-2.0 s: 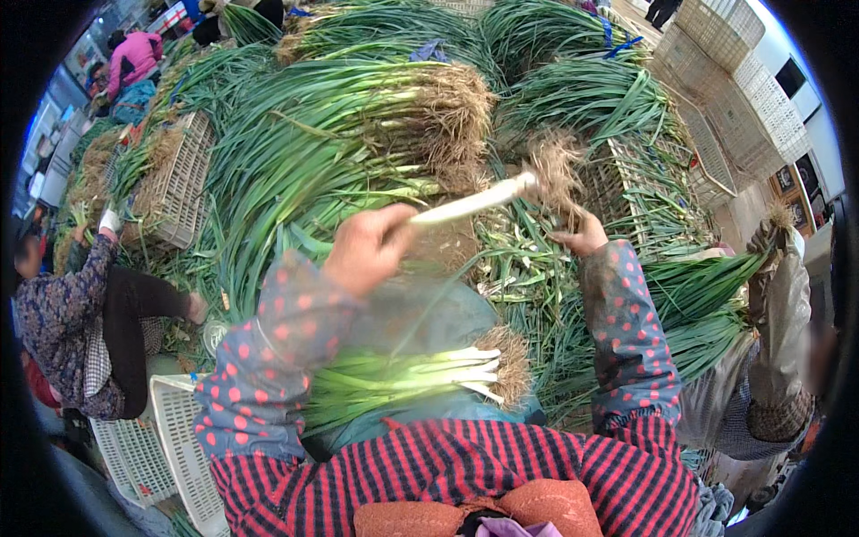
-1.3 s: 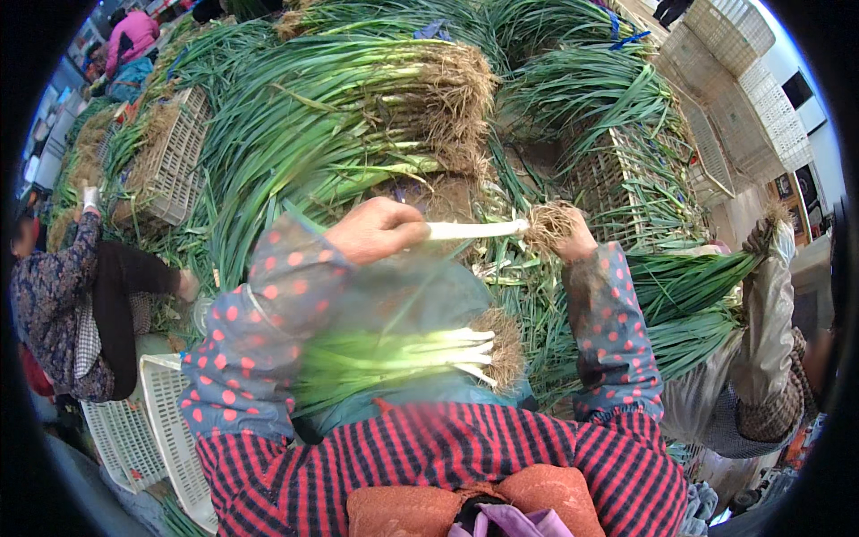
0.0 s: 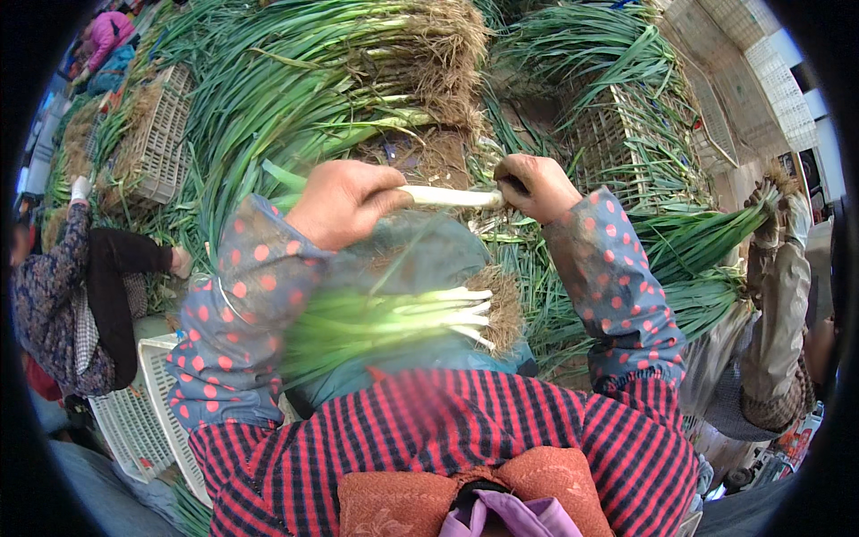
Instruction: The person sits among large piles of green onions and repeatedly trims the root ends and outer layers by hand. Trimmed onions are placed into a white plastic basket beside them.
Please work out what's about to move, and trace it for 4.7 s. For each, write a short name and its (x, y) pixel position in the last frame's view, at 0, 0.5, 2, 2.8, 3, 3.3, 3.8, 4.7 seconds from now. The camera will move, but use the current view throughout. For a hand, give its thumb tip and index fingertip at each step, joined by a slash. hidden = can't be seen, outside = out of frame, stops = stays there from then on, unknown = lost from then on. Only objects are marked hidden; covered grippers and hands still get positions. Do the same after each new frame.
green onion with bent white stalk: (423, 195) (427, 144) (439, 188) (442, 186) (449, 182) (392, 180) (360, 128) (381, 206)
left hand: (405, 200)/(402, 190) (404, 150)/(407, 168) (421, 198)/(420, 184) (422, 199)/(420, 184) (431, 197)/(433, 177) (336, 184)/(345, 156) (127, 169)/(117, 150) (369, 197)/(370, 186)
right hand: (507, 190)/(502, 180) (534, 158)/(528, 134) (539, 173)/(541, 141) (580, 163)/(584, 142) (536, 186)/(533, 154) (537, 206)/(545, 188) (614, 183)/(619, 158) (431, 144)/(431, 124)

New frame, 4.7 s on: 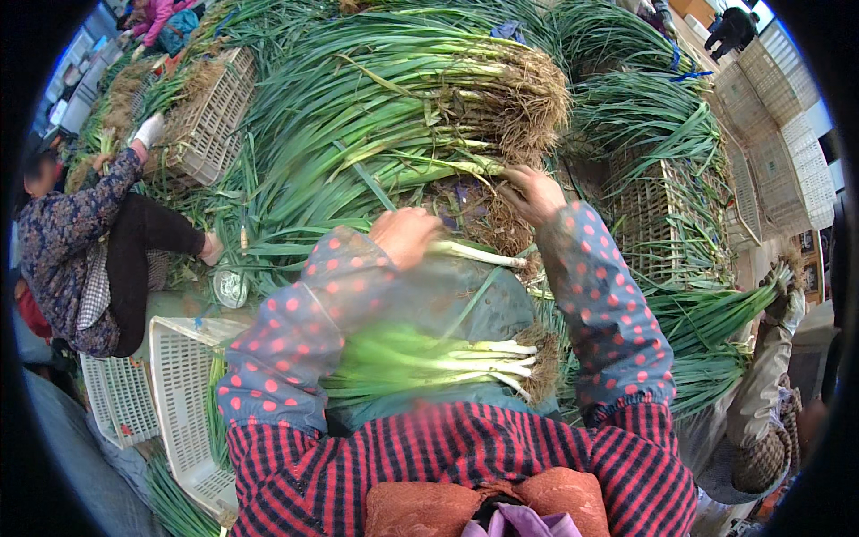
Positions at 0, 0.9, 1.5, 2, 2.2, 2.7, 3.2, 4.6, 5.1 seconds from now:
green onion with bent white stalk: (446, 247) (479, 250) stops
thick green onion: (436, 169) (461, 205) (495, 228) (509, 228) (480, 222) (489, 213) (514, 221) (517, 182) (508, 198)
long outer onion leaf: hidden hidden hidden (471, 137) (514, 164) hidden hidden hidden hidden
left hand: (436, 236)/(437, 225) (453, 216)/(448, 195) (477, 236)/(480, 224) (490, 243)/(493, 224) (465, 237)/(465, 217) (475, 227)/(475, 208) (507, 236)/(495, 226) (512, 188)/(502, 191) (518, 213)/(518, 192)
right hand: (500, 195)/(502, 175) (488, 217)/(497, 190) (536, 175)/(539, 189) (604, 155)/(595, 168) (632, 181)/(635, 190) (576, 210)/(581, 196) (642, 180)/(623, 190) (612, 221)/(624, 211) (605, 192)/(607, 195)

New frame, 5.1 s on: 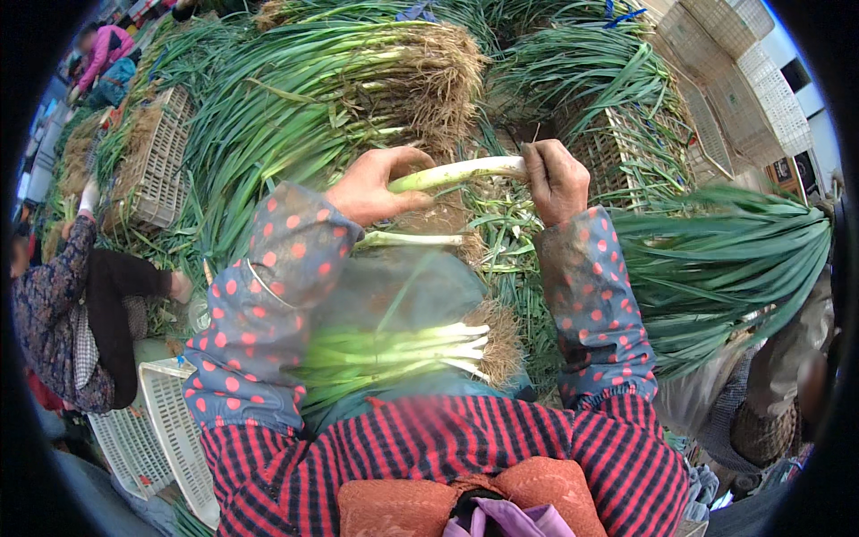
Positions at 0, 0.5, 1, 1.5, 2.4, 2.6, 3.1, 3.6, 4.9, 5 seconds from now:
thick green onion: (419, 180) (428, 160) (429, 179) (443, 184) (430, 213) (416, 221) (435, 141) (289, 239) (398, 209) (398, 209)
left hand: (429, 193)/(431, 171) (427, 175)/(417, 161) (430, 193)/(424, 175) (431, 199)/(432, 170) (399, 210)/(403, 209) (393, 217)/(405, 202) (257, 154)/(257, 120) (178, 255)/(184, 219) (355, 196)/(357, 175) (370, 195)/(372, 173)
right hand: (527, 150)/(531, 152) (557, 142)/(573, 123) (518, 159)/(523, 163) (536, 196)/(541, 163) (578, 180)/(575, 169) (553, 185)/(550, 187) (747, 169)/(732, 146) (490, 191)/(488, 192) (421, 189)/(414, 169) (435, 186)/(426, 161)

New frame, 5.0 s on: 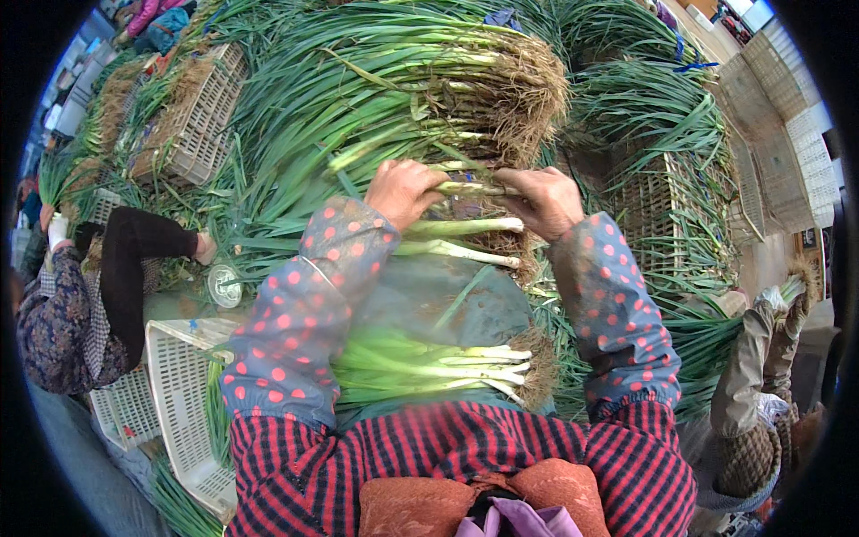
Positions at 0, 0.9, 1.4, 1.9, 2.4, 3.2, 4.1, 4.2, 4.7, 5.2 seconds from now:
green onion with bushy roots: (454, 188) (488, 172) (516, 187) (499, 151) (497, 149) (502, 167) (483, 188) (518, 179) (384, 164) (427, 224)
long outer onion leaf: hidden (506, 186) (577, 181) (648, 182) hidden hidden hidden hidden hidden hidden
left hand: (438, 199)/(444, 177) (492, 132)/(500, 129) (516, 201)/(515, 182) (486, 166)/(482, 150) (497, 163)/(486, 149) (498, 180)/(492, 174) (441, 192)/(458, 164) (399, 175)/(413, 141) (93, 147)/(85, 139) (271, 196)/(287, 178)
right hand: (507, 204)/(503, 178) (569, 188)/(578, 188) (630, 173)/(620, 166) (734, 235)/(731, 238) (614, 188)/(608, 183) (605, 178)/(614, 161) (647, 244)/(657, 244) (693, 255)/(706, 251) (564, 221)/(585, 216) (500, 191)/(487, 167)

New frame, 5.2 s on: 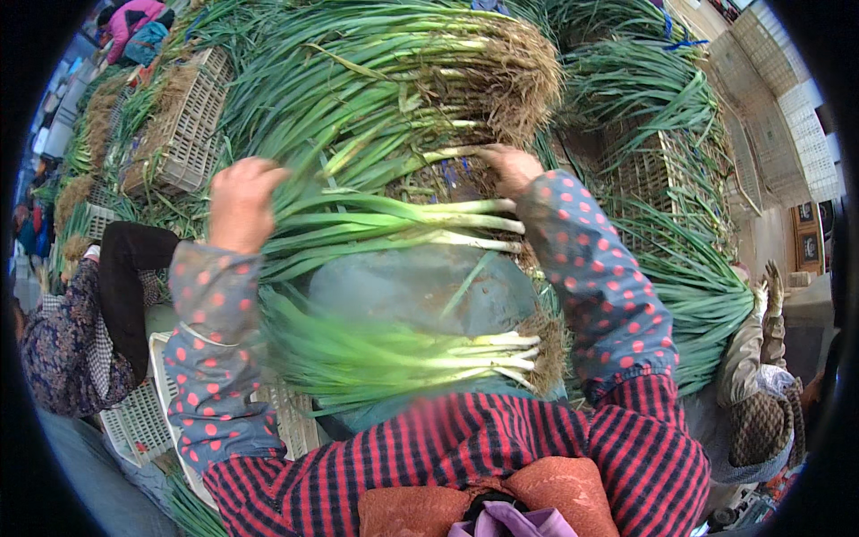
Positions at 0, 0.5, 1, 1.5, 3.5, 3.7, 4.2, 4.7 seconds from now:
green onion with straight white stalk: (409, 162) (477, 132) (594, 94) (509, 169) (488, 153) (494, 177) (502, 189) (505, 195)
left hand: (265, 198)/(280, 179) (490, 264)/(517, 243) (635, 335)/(672, 324) (504, 182)/(500, 154) (475, 168)/(459, 173) (489, 186)/(476, 194) (497, 199)/(482, 199) (501, 210)/(490, 196)
right hand: (496, 176)/(482, 154) (509, 165)/(506, 157) (672, 179)/(687, 166) (582, 199)/(601, 167) (643, 172)/(660, 158) (544, 188)/(550, 168) (552, 197)/(557, 189) (571, 185)/(572, 177)

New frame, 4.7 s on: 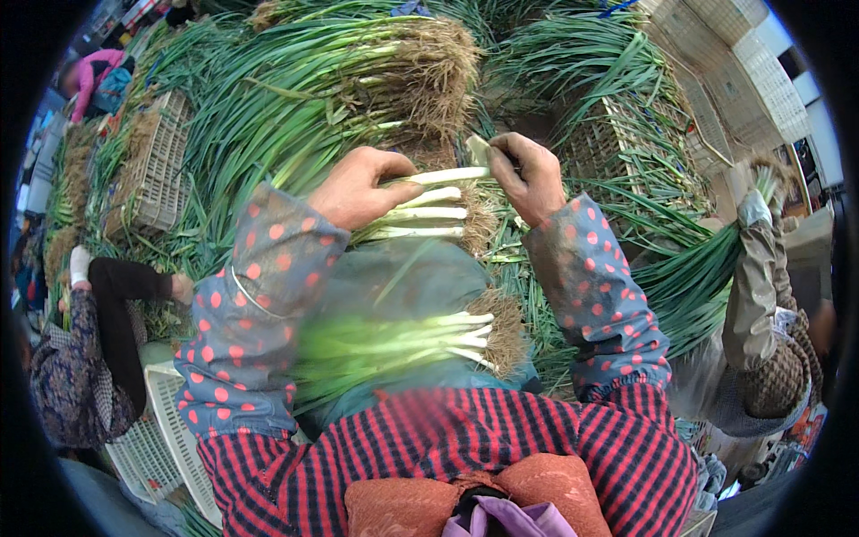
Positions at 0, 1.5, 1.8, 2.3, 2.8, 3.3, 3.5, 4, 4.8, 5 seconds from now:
green onion with bent white stalk: (381, 232) (381, 232) (381, 232) (381, 232) (381, 232) (381, 232) (381, 232) (394, 222) (381, 248) (354, 299)
thick green onion: (413, 200) (413, 200) (413, 200) (413, 200) (413, 200) (413, 200) (413, 200) (408, 205) (377, 193) (357, 234)
green onion with bushy roots: (396, 215) (396, 215) (396, 215) (396, 215) (396, 215) (396, 215) (396, 215) (400, 211) (361, 224) (337, 274)
green onion with straight white stalk: (423, 179) (402, 156) (408, 163) (392, 217) (382, 218) (396, 219) (404, 222) (417, 219) (387, 212) (371, 246)
left hand: (417, 192)/(409, 182) (391, 173)/(388, 166) (395, 175)/(394, 176) (371, 229)/(372, 215) (371, 242)/(380, 223) (393, 246)/(383, 216) (389, 244)/(384, 220) (390, 228)/(393, 218) (343, 231)/(346, 196) (344, 252)/(345, 193)
right hand: (488, 156)/(490, 149) (538, 154)/(543, 165) (520, 136)/(501, 143) (534, 178)/(535, 173) (427, 161)/(406, 142) (415, 151)/(403, 141) (416, 157)/(401, 138) (427, 159)/(416, 133) (476, 147)/(466, 145) (440, 184)/(431, 180)

